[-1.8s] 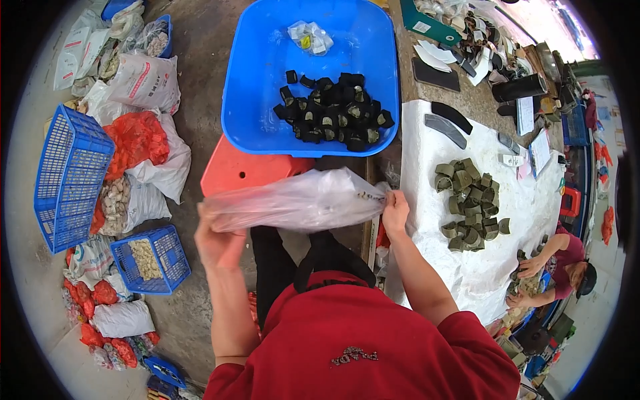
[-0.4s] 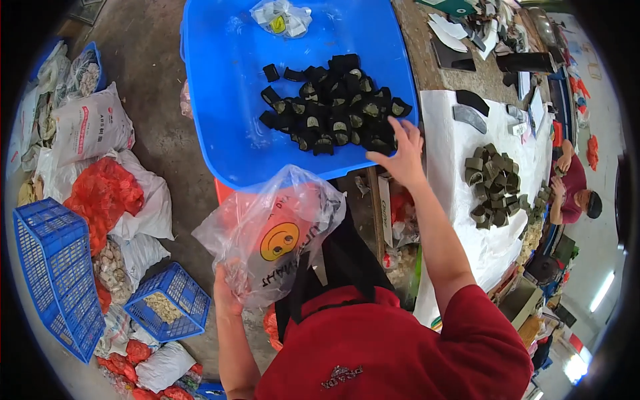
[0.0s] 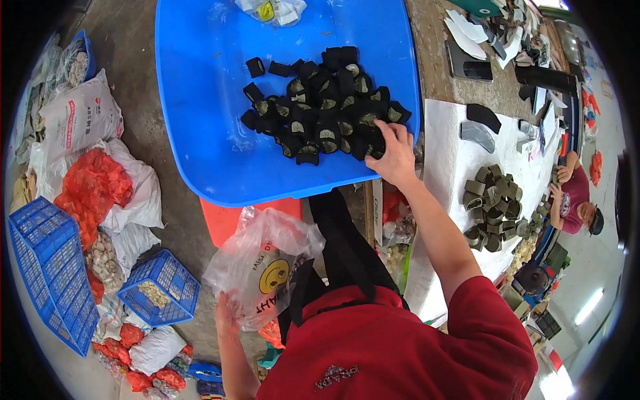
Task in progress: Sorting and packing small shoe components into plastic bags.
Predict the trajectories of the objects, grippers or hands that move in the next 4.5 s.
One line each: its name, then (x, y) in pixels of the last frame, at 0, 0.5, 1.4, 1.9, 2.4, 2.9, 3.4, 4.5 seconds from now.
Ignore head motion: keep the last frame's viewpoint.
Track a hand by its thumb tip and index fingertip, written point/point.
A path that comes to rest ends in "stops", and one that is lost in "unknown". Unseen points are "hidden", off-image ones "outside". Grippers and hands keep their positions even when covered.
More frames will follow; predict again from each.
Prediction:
clear plastic bag with smiley print: (264, 266) (272, 238) (265, 234) (266, 235) (257, 241) (259, 238) (256, 237) (247, 240)
handful of black shoe components: (375, 140) (334, 186) hidden hidden hidden hidden hidden hidden
handful of black shoe components: hidden hidden hidden (341, 140) (243, 228) hidden hidden hidden
left hand: (221, 290)/(234, 289) (215, 241)/(223, 226) (210, 243)/(222, 227) (213, 247)/(225, 232) (207, 250)/(214, 233) (211, 250)/(221, 234) (208, 247)/(217, 232) (200, 252)/(211, 237)
right hand: (373, 160)/(378, 123) (344, 178)/(330, 157) (375, 126)/(369, 108) (337, 155)/(339, 139) (259, 219)/(253, 189) (345, 135)/(341, 116) (307, 129)/(298, 106) (308, 124)/(305, 108)

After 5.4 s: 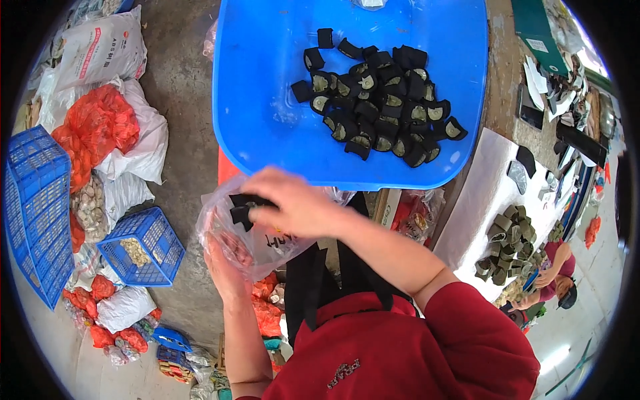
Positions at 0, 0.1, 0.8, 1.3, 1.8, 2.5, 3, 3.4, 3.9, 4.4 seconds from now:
clear plastic bag with smiley print: (255, 230) (266, 225) (256, 226) (264, 216) (259, 221) (256, 220) (257, 218) (261, 220) (233, 234) (254, 221)
handful of black shoe components: hidden hidden hidden (341, 84) (317, 83) hidden hidden hidden hidden hidden
handful of black shoe components: hidden hidden hidden hidden hidden hidden (289, 122) (285, 112) (239, 210) hidden
left hand: (203, 232)/(212, 212) (201, 234)/(211, 213) (199, 245)/(218, 222) (195, 258)/(217, 226) (196, 271)/(209, 266) (216, 286)/(216, 252) (210, 286)/(219, 252) (212, 284)/(218, 249) (199, 281)/(200, 249) (204, 281)/(202, 246)
right hand: (257, 215)/(248, 186) (299, 134)/(300, 103) (284, 193)/(277, 150) (331, 100)/(337, 79) (316, 90)/(306, 73) (287, 127)/(283, 86) (297, 130)/(287, 109) (278, 125)/(280, 105) (248, 222)/(237, 193) (305, 119)/(303, 105)

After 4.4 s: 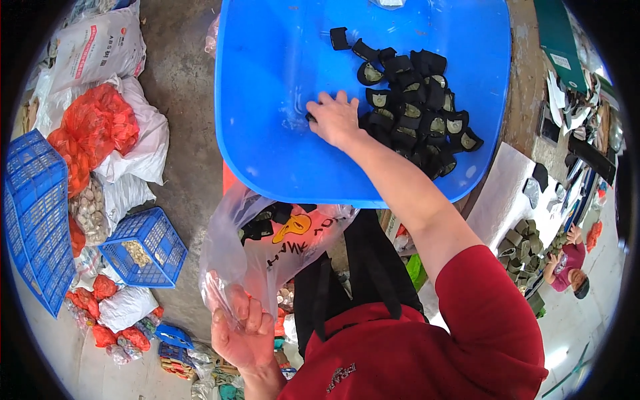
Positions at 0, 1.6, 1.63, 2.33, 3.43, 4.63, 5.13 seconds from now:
clear plastic bag with smiley print: (265, 245) (254, 257) (260, 251) (255, 252) (267, 247) stops
right hand: (315, 127)/(312, 111) (276, 242)/(260, 204) (289, 211)/(274, 173) (283, 262)/(265, 222) (343, 156)/(336, 127) (354, 139)/(345, 100) (384, 67)/(383, 43)

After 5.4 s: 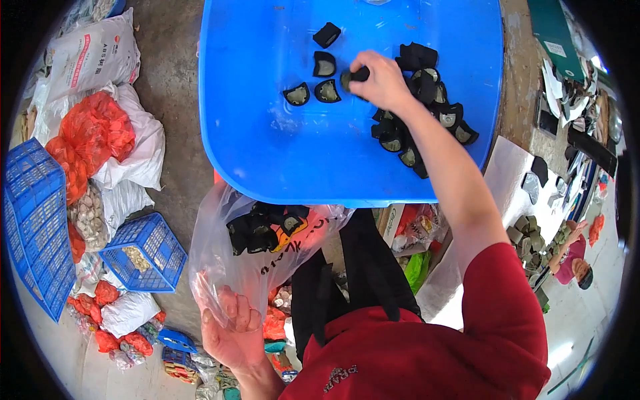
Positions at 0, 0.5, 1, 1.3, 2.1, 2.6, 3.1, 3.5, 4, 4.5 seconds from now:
clear plastic bag with smiley print: (256, 245) (256, 244) (245, 251) (254, 248) (231, 251) (253, 241) (242, 246) (252, 245) (231, 253) (243, 247)
handful of black shoe components: (356, 77) (331, 118) (283, 210) hidden hidden hidden hidden hidden hidden hidden
left hand: (203, 311)/(200, 273) (201, 307)/(201, 273) (200, 310)/(197, 271) (201, 309)/(196, 271) (192, 304)/(189, 271) (194, 305)/(191, 268) (193, 305)/(190, 269) (195, 310)/(191, 272) (196, 309)/(189, 270) (199, 316)/(193, 275)
right hand: (355, 85)/(357, 72) (319, 141)/(312, 114) (276, 226)/(271, 200) (322, 147)/(316, 103) (259, 254)/(242, 228) (374, 95)/(358, 73) (272, 206)/(252, 168) (348, 65)/(314, 49) (273, 229)/(257, 183) (325, 96)/(319, 70)

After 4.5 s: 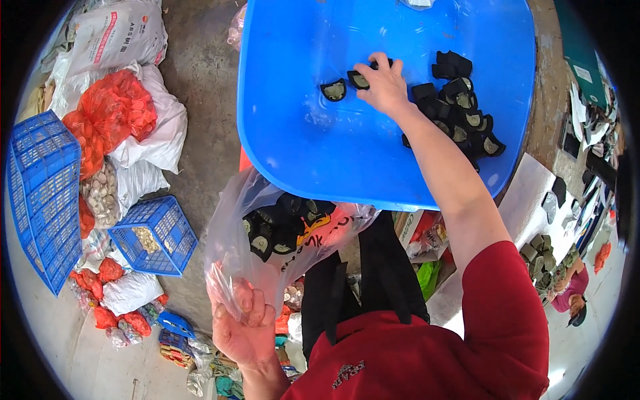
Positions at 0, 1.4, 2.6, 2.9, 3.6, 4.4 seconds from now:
handful of black shoe components: hidden hidden (349, 144) (336, 75) hidden hidden
right hand: (359, 95)/(356, 68) (321, 173)/(320, 167) (344, 161)/(340, 135) (330, 100)/(317, 87) (401, 146)/(386, 115) (358, 208)/(354, 166)

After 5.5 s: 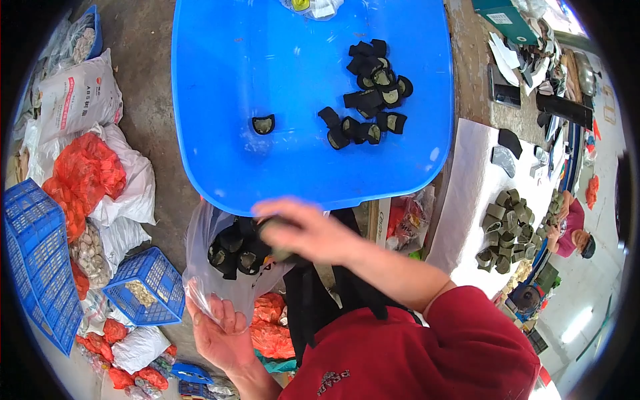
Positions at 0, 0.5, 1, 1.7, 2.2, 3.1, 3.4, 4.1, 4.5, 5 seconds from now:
handful of black shoe components: hidden (340, 133) (340, 133) (343, 162) hidden hidden hidden hidden hidden hidden
black and olive shoe heel piece: (263, 124) (263, 124) (263, 124) (263, 124) (263, 124) (263, 124) (263, 124) (268, 122) (326, 117) hidden
right hand: (268, 237)/(261, 215) (356, 145)/(357, 124) (284, 259)/(275, 218) (334, 162)/(331, 152) (370, 147)/(372, 124) (266, 238)/(255, 194) (274, 128)/(296, 98) (294, 128)/(276, 112) (330, 131)/(317, 120) (292, 241)/(291, 223)

